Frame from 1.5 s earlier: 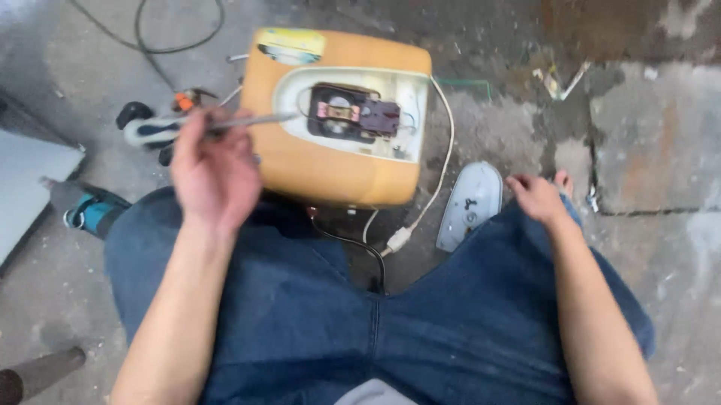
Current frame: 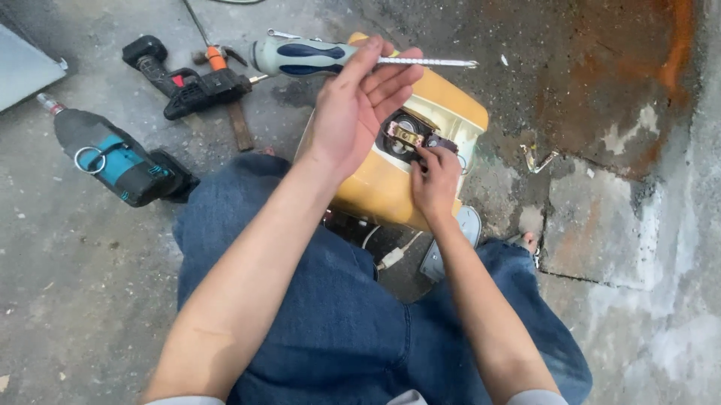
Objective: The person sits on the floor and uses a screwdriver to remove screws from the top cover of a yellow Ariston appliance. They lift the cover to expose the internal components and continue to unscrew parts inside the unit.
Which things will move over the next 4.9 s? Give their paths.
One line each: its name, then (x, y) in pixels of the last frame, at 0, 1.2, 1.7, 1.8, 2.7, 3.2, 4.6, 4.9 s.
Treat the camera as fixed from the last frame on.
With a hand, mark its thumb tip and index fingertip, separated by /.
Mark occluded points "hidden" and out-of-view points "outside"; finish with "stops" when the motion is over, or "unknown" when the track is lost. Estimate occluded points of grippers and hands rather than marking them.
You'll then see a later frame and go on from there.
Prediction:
screwdriver with gray and blue handle: (349, 58) (345, 64) (359, 74) (359, 67) (373, 94) (398, 138) (384, 152) (387, 150)
left hand: (368, 50)/(388, 52) (370, 52)/(388, 55) (381, 68)/(397, 56) (382, 60)/(398, 50) (383, 80)/(392, 88) (430, 152)/(425, 149) (414, 160)/(400, 156) (422, 159)/(401, 152)
right hand: (415, 165)/(419, 149) (400, 160)/(402, 161) (394, 158)/(399, 162) (410, 159)/(412, 160) (435, 171)/(431, 169) (428, 170)/(426, 173) (434, 178)/(432, 178) (428, 165)/(422, 170)

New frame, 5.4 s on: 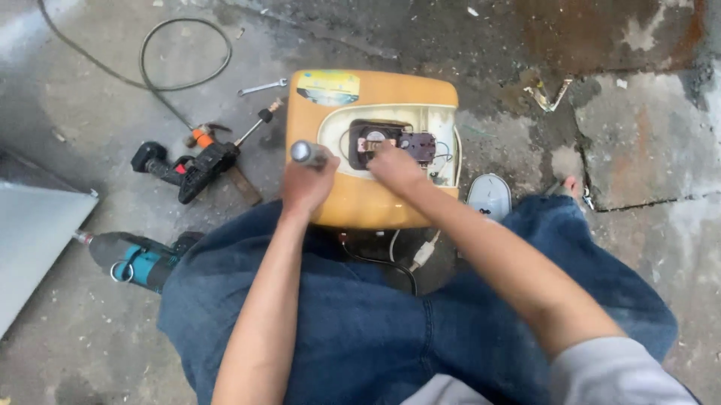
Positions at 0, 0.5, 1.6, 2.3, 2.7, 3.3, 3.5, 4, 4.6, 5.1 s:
screwdriver with gray and blue handle: (310, 154) (328, 153) (409, 126) (407, 134) (410, 139) (407, 132) (409, 133) (406, 127) (410, 129) (415, 129)
left hand: (344, 155)/(325, 159) (351, 158)/(342, 155) (426, 142)/(406, 150) (427, 149)/(411, 149) (413, 156)/(399, 149) (414, 154)/(413, 140) (414, 154)/(415, 139) (428, 143)/(405, 144) (420, 145)/(408, 134) (410, 145)/(418, 134)
right hand: (383, 162)/(382, 166) (435, 234)/(430, 226) (422, 181)/(420, 170) (423, 178)/(416, 162) (448, 128)/(447, 106) (416, 123)/(428, 115) (420, 135)/(414, 126) (416, 130)/(430, 123) (410, 106)/(436, 118) (449, 119)/(419, 126)

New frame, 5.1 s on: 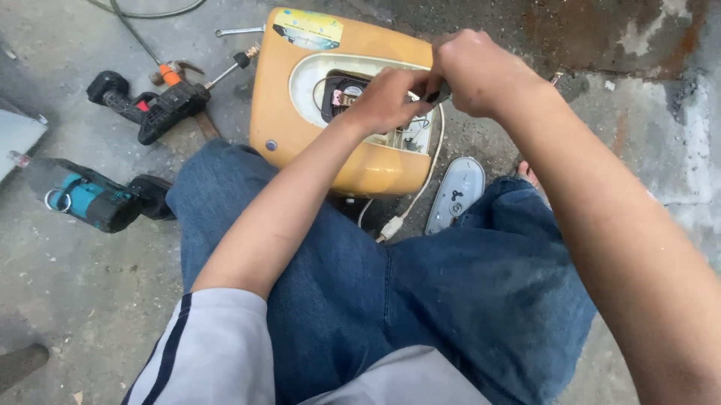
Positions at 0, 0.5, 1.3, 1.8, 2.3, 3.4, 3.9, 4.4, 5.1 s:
screwdriver with gray and blue handle: (435, 92) (414, 98) (416, 102) (422, 109) (405, 108) (415, 99) (418, 97) (411, 99) (421, 96)
left hand: (426, 110)/(436, 99) (415, 115)/(418, 110) (427, 118)/(426, 111) (436, 122)/(432, 107) (406, 112)/(405, 108) (415, 113)/(425, 103) (417, 114)/(427, 105) (422, 110)/(419, 100) (419, 109)/(427, 97)
right hand: (473, 86)/(440, 89) (426, 86)/(447, 89) (445, 93)/(441, 82) (447, 122)/(459, 102) (412, 99)/(420, 83) (445, 72)/(441, 74) (434, 111)/(458, 88) (434, 72)/(445, 74) (443, 80)/(446, 75)

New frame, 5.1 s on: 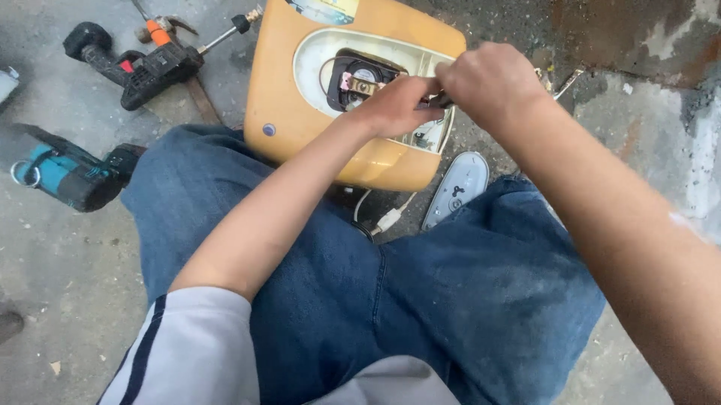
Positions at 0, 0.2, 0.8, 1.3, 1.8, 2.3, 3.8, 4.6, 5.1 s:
left hand: (434, 114)/(443, 102) (436, 115)/(437, 110) (433, 122)/(446, 104) (447, 112)/(438, 96) (438, 117)/(437, 105) (444, 126)/(437, 110) (438, 131)/(446, 114) (456, 118)/(437, 111) (421, 124)/(426, 115)
right hand: (462, 85)/(465, 80) (454, 83)/(452, 78) (459, 100)/(468, 94) (432, 111)/(462, 84) (433, 101)/(462, 108) (471, 106)/(469, 102) (458, 106)/(456, 98) (421, 111)/(463, 74) (469, 106)/(456, 104)

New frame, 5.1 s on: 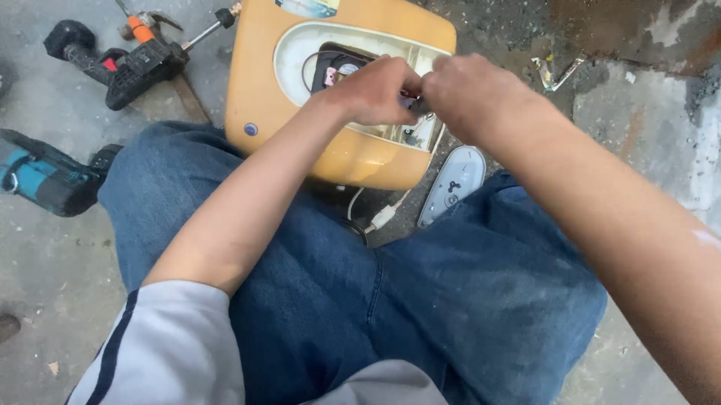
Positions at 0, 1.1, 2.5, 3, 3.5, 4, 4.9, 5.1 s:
screwdriver with gray and blue handle: (419, 104) (396, 101) (409, 102) (422, 90) (418, 97) (421, 96) (410, 99) (416, 100)
left hand: (406, 121)/(413, 110) (402, 119)/(397, 119) (416, 123)/(415, 117) (427, 113)/(418, 101) (416, 119)/(433, 110) (427, 120)/(418, 106) (423, 120)/(428, 94) (414, 122)/(414, 116)
right hand: (458, 101)/(444, 98) (421, 80)/(437, 96) (443, 97)/(449, 108) (416, 85)/(463, 108) (471, 92)/(430, 76) (421, 106)/(449, 92) (399, 97)/(456, 122) (442, 106)/(455, 98)

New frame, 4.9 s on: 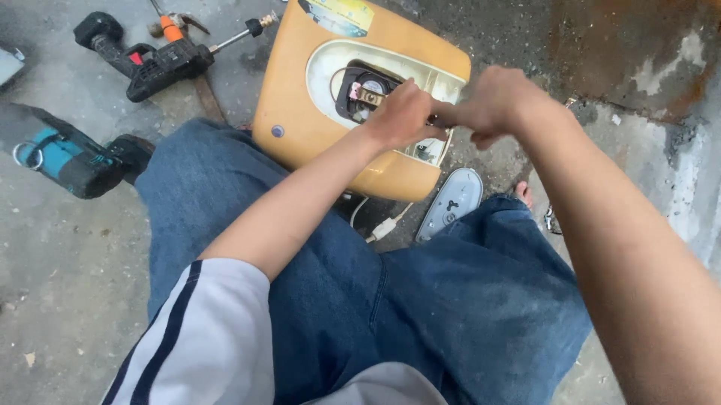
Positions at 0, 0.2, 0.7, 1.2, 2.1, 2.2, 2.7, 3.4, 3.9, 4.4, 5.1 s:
screwdriver with gray and blue handle: (437, 118) (443, 120) (444, 121) (449, 120) (451, 114) (453, 115) (459, 115) (460, 113) (419, 47) (442, 73) (458, 81)
left hand: (446, 140)/(452, 117) (438, 140)/(438, 134) (442, 138)/(437, 130) (442, 131)/(455, 127) (440, 131)/(451, 125) (445, 130)/(448, 122) (461, 132)/(451, 118) (457, 137)/(458, 115) (442, 63)/(425, 46) (455, 83)/(450, 65) (459, 95)/(462, 75)
right hand: (431, 115)/(480, 141) (467, 127)/(478, 121) (447, 133)/(446, 112) (481, 120)/(456, 100) (466, 120)/(481, 115) (472, 122)/(470, 111) (464, 112)/(497, 103) (482, 112)/(458, 105) (423, 177)/(434, 146) (424, 142)/(438, 112) (451, 126)/(451, 97)

